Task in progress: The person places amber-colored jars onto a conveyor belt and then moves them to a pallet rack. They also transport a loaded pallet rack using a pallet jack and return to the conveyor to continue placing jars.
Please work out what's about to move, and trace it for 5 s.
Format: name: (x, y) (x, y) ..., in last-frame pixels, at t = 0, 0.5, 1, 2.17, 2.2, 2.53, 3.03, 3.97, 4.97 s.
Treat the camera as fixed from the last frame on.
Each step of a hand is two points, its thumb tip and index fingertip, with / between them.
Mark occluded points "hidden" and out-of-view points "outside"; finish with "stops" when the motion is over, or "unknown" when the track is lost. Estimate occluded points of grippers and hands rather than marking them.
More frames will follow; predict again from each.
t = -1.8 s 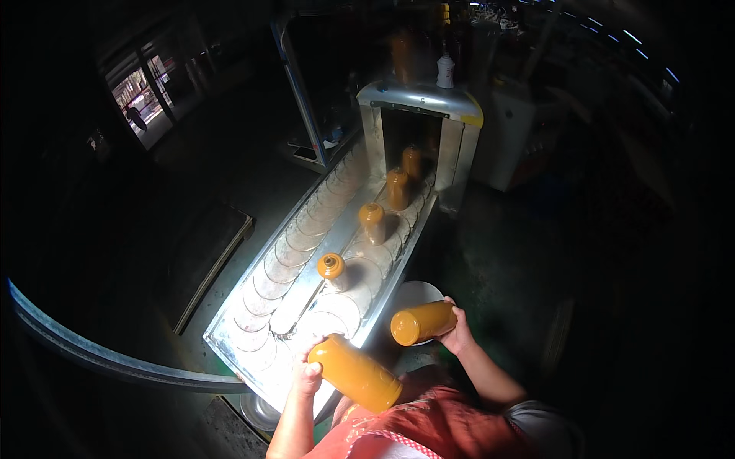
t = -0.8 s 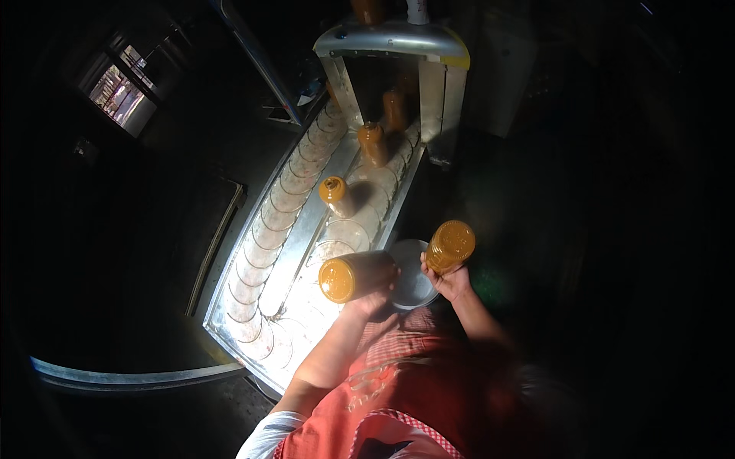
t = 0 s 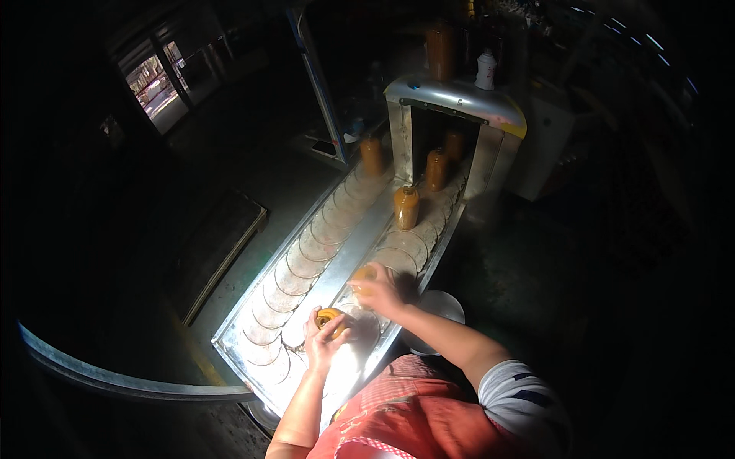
amber jar: (331, 322) (370, 285) (424, 299) stops
amber jar: (364, 279) (391, 249) (391, 249) hidden hidden hidden hidden hidden hidden
amber jar: hidden hidden hidden outside outside outside outside outside (403, 330)
amber jar: hidden hidden hidden outside outside outside outside outside (484, 339)
left hand: (348, 333)/(341, 317) (385, 294)/(384, 277) (379, 438)/(380, 432) outside outside outside outside outside (413, 318)/(427, 322)
right hand: (361, 296)/(351, 282) (427, 285)/(422, 268) (434, 420)/(426, 413) outside outside outside outside outside/(409, 457) (493, 324)/(474, 313)

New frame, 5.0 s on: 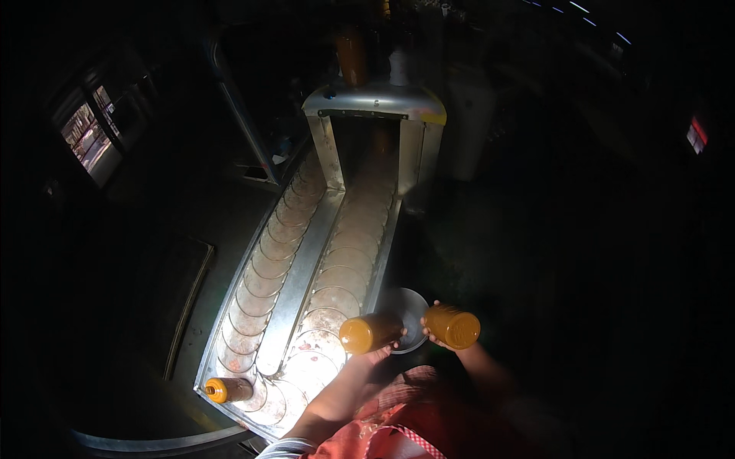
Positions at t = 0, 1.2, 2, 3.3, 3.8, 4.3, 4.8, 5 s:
amber jar: (370, 333) (351, 308) stops
amber jar: (451, 326) (362, 267) (362, 267) hidden hidden hidden hidden hidden
amber jar: hidden hidden hidden outside outside outside outside (387, 427)
amber jar: hidden hidden hidden outside outside outside (425, 426) (435, 386)
left hand: (377, 319)/(393, 320) (329, 385)/(329, 378) outside outside outside outside outside (355, 398)/(371, 386)
right hand: (458, 309)/(437, 303) (394, 340)/(386, 331) outside outside outside outside (450, 408)/(441, 391) (445, 354)/(430, 352)

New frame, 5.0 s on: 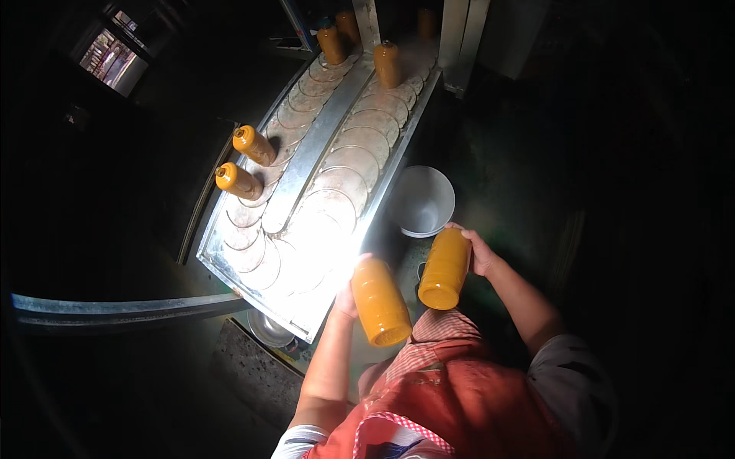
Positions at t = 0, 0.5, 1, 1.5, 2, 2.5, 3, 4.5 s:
amber jar: (380, 301) (406, 157) (360, 161) (337, 131) (372, 134) (372, 134) (372, 134) hidden
amber jar: (444, 267) (484, 164) (448, 153) (366, 98) (385, 91) (385, 91) hidden hidden
amber jar: (321, 451) (321, 451) (321, 451) (321, 451) (321, 451) (321, 451) (321, 451) (301, 456)
amber jar: (301, 434) (301, 434) (301, 434) (301, 434) (301, 434) (301, 434) (301, 434) (272, 435)
left hand: (353, 263)/(374, 256) (395, 166)/(413, 165) (332, 166)/(347, 163) (365, 163)/(361, 145) (347, 313)/(345, 306) (358, 420)/(355, 414) outside (312, 458)/outside
right hand: (463, 232)/(446, 229) (478, 161)/(461, 155) (482, 143)/(471, 136) (363, 123)/(357, 106) (441, 245)/(434, 238) (387, 354)/(381, 352) (298, 435)/(293, 437) (285, 437)/(271, 433)

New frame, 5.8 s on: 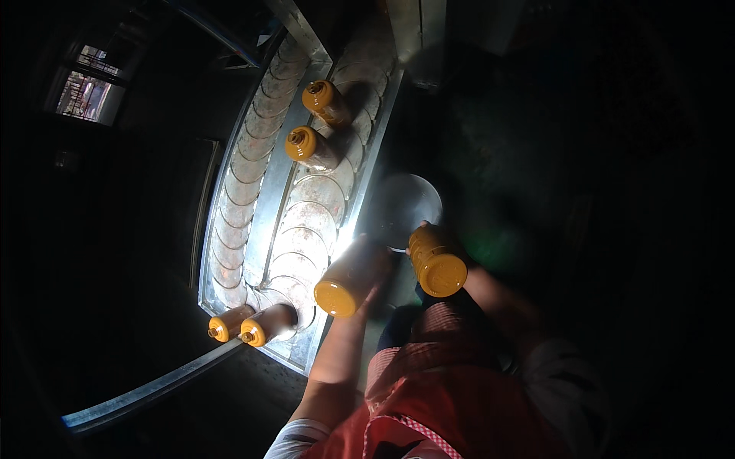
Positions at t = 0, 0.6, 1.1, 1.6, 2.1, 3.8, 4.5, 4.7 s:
amber jar: (351, 277) (345, 249) (291, 196) (325, 152) (325, 152) hidden hidden hidden
amber jar: (436, 259) (447, 219) (312, 138) (332, 114) (332, 114) hidden hidden hidden
amber jar: hidden hidden hidden hidden hidden (343, 433) (293, 420) (289, 407)
amber jar: hidden hidden hidden hidden hidden (321, 429) (289, 406) (317, 377)
left hand: (363, 250)/(377, 243) (339, 224)/(365, 216) (317, 203)/(307, 181) (312, 248)/(310, 231) (368, 399)/(369, 393) (342, 428)/(338, 433) (305, 425)/(291, 422) (291, 414)/(276, 402)
right hand: (427, 225)/(416, 238) (456, 186)/(433, 188) (311, 154)/(300, 139) (401, 189)/(396, 179) (392, 345)/(385, 342) (324, 425)/(321, 430) (303, 405)/(287, 396) (330, 376)/(323, 354)

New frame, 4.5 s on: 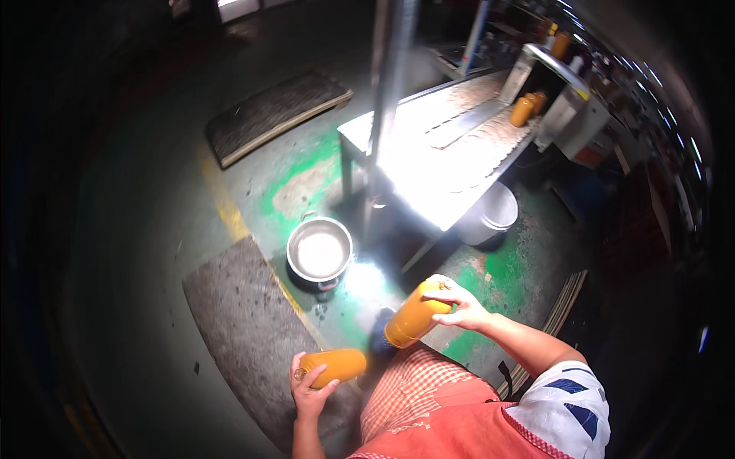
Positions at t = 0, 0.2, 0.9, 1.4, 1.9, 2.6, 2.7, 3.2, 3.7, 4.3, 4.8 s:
amber jar: (332, 366) (405, 320) (499, 179) (522, 160) (510, 138) (495, 111) (499, 119) (489, 121) (489, 121) hidden hidden
amber jar: (417, 313) (492, 276) (545, 186) (532, 151) (519, 121) (507, 107) (508, 111) (500, 107) hidden hidden hidden
gray wooden pallet: (264, 339) (264, 339) (264, 339) (264, 339) (264, 339) (264, 339) (264, 339) (264, 339) (264, 339) (264, 339) (310, 328)
left hand: (338, 383)/(325, 369) (395, 335)/(389, 304) (496, 159)/(511, 160) (515, 149)/(524, 154) (491, 135)/(488, 131) (507, 119)/(506, 109) (509, 126)/(509, 117) (484, 197)/(482, 190) (422, 393)/(414, 390) (406, 429)/(408, 427) (377, 411)/(381, 407)
right hand: (436, 319)/(425, 296) (510, 277)/(508, 254) (545, 178)/(536, 171) (563, 150)/(549, 156) (531, 121)/(521, 115) (507, 117)/(503, 104) (506, 120)/(503, 106) (511, 170)/(508, 161) (458, 278)/(452, 280) (376, 327)/(371, 315) (348, 302)/(352, 304)

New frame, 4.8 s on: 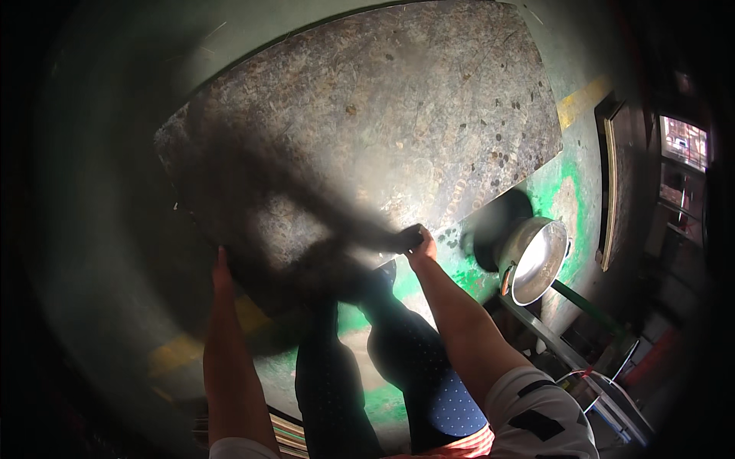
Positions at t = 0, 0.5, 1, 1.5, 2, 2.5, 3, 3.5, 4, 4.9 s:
gray wooden pallet: (362, 143) (473, 152) (590, 68) hidden hidden hidden hidden hidden hidden hidden
left hand: (220, 251)/(224, 251) (208, 302)/(201, 295) outside unknown
right hand: (422, 227)/(414, 229) (522, 210)/(510, 202) (512, 112)/(497, 113) outside unknown

